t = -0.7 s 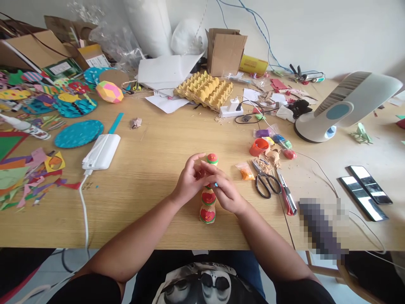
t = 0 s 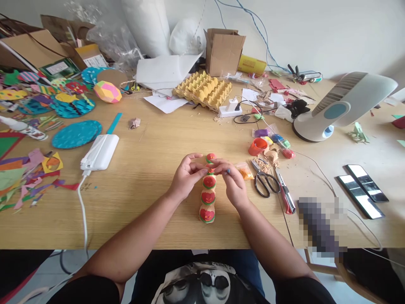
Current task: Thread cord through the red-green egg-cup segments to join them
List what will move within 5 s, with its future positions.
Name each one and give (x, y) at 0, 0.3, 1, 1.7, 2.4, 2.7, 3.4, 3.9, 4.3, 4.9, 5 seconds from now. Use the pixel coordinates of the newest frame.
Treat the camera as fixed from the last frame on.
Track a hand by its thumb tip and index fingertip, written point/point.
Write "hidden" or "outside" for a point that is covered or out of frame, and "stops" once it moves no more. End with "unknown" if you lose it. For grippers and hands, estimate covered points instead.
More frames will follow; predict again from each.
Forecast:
thin blue plastic tool: (227, 172) (219, 177) (226, 176) (233, 171) (223, 178) (223, 177) (229, 169) (227, 170) (224, 177) stops
left hand: (208, 168)/(202, 157) (210, 170)/(205, 156) (204, 168)/(207, 155) (208, 171)/(210, 162) (213, 177)/(216, 173) (212, 176)/(213, 176) (201, 167)/(203, 162) (208, 171)/(210, 167) (212, 176)/(215, 173) stops
right hand: (224, 170)/(214, 174) (210, 175)/(209, 167) (218, 167)/(215, 168) (222, 164)/(224, 168) (213, 172)/(216, 180) (213, 172)/(215, 182) (220, 164)/(219, 172) (214, 169)/(214, 172) (213, 171)/(215, 183) (211, 173)/(213, 177) (212, 172)/(213, 177)

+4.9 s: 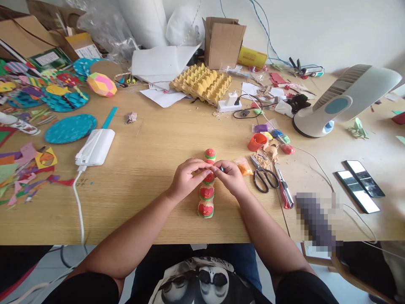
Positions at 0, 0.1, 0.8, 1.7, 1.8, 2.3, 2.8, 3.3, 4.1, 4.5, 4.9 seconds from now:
thin blue plastic tool: (222, 170) (223, 170) (223, 167) (231, 163) (238, 161) (229, 162) (228, 163) (226, 163) (226, 166) (225, 169) (231, 166)
right hand: (210, 168)/(212, 172) (210, 167)/(212, 172) (213, 166)/(214, 171) (218, 161)/(221, 167) (223, 159)/(227, 168) (217, 162)/(217, 166) (216, 162)/(212, 166) (211, 169)/(210, 165) (213, 166)/(213, 169) (210, 169)/(210, 167) (218, 162)/(218, 169)

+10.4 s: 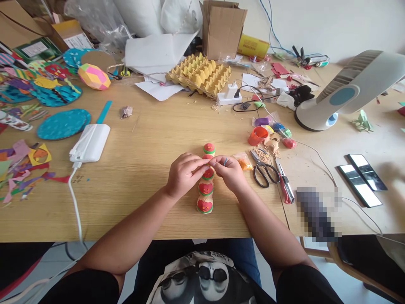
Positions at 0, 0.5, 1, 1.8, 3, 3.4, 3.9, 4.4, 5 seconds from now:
right hand: (210, 161)/(210, 166) (209, 163)/(211, 166) (216, 157)/(217, 161) (215, 157)/(216, 162) (210, 161)/(209, 167) (217, 156)/(220, 167) (217, 153)/(213, 164) (213, 158)/(209, 164) (209, 162)/(209, 169)

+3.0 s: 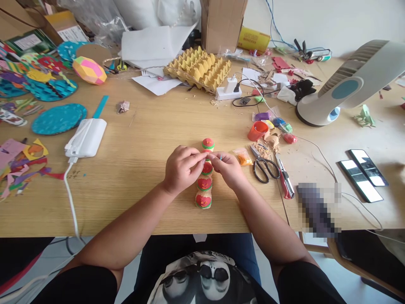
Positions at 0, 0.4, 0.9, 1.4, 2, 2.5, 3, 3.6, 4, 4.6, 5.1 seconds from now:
thin blue plastic tool: (221, 157) (228, 153) (229, 154) (227, 155) (224, 159) (226, 157) (226, 156) stops
right hand: (209, 155)/(208, 162) (216, 149)/(219, 161) (216, 147)/(212, 158) (212, 152)/(208, 158) (208, 156)/(208, 164) (209, 154)/(212, 162) (210, 156)/(209, 159) (209, 157)/(209, 160) (209, 157)/(210, 159) (218, 149)/(212, 157) (215, 152)/(211, 158)

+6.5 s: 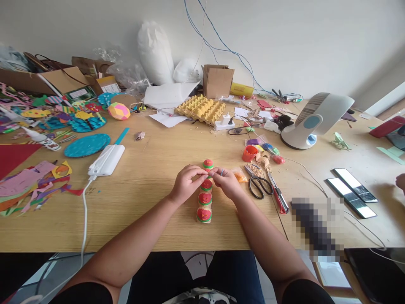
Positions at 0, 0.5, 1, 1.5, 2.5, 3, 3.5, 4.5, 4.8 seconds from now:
chain of red-green egg-cup segments: (206, 190) (206, 190) (206, 190) (206, 190) (206, 190) (206, 190) (206, 190) (206, 201) (205, 201)
left hand: (207, 175)/(208, 175) (206, 173)/(206, 174) (205, 173)/(207, 171) (205, 173)/(206, 174) (206, 174)/(207, 174) (205, 173)/(205, 174) (202, 169)/(205, 166) (204, 173)/(205, 171) (205, 174)/(204, 172)
right hand: (209, 172)/(210, 176) (210, 171)/(209, 175) (209, 172)/(209, 175) (209, 173)/(209, 176) (208, 171)/(209, 175) (209, 170)/(210, 173) (215, 165)/(217, 169) (210, 172)/(210, 174) (209, 172)/(210, 174)

